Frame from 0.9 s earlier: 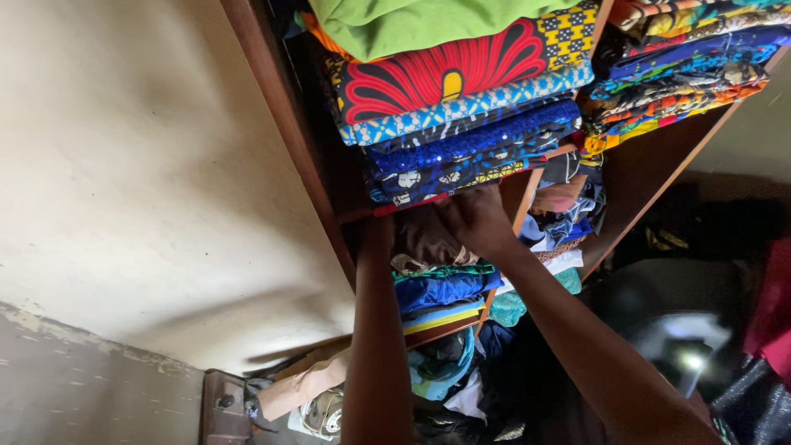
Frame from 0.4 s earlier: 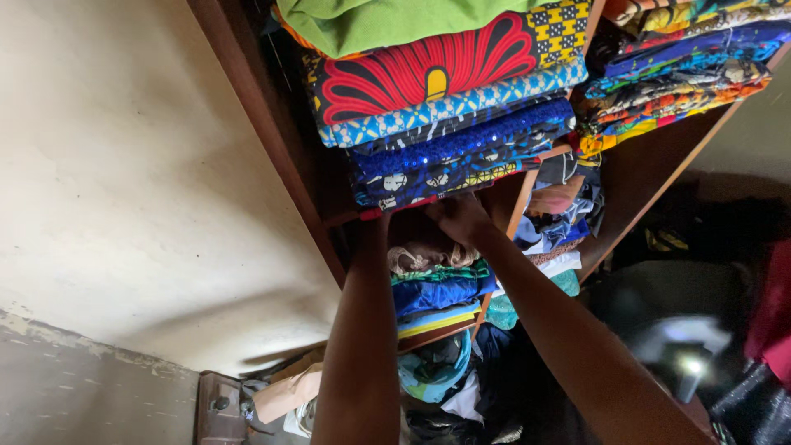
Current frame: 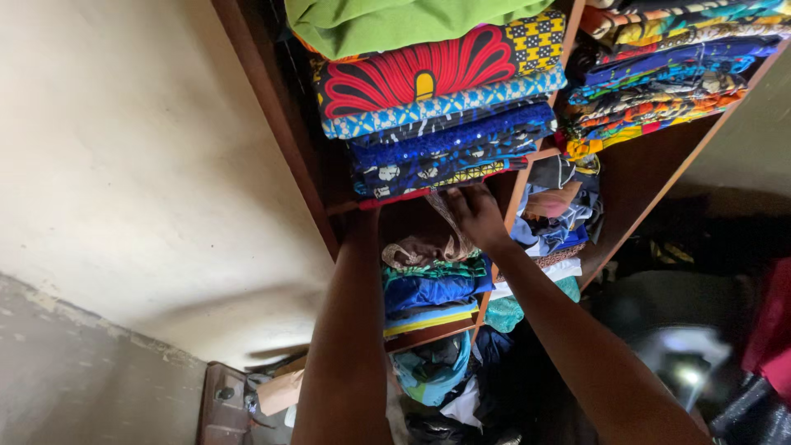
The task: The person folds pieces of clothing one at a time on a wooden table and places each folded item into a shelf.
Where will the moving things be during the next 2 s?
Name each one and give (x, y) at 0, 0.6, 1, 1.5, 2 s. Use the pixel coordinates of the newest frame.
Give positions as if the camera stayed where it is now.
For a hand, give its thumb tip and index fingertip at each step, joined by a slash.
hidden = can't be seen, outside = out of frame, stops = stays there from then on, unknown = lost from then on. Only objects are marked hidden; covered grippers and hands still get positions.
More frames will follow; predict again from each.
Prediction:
folded brown patterned garment: (426, 231) (423, 258) hidden hidden hidden
left hand: (377, 168)/(370, 161) (373, 444)/(361, 429) outside outside outside
right hand: (450, 193)/(448, 185) outside/(431, 418) outside outside outside

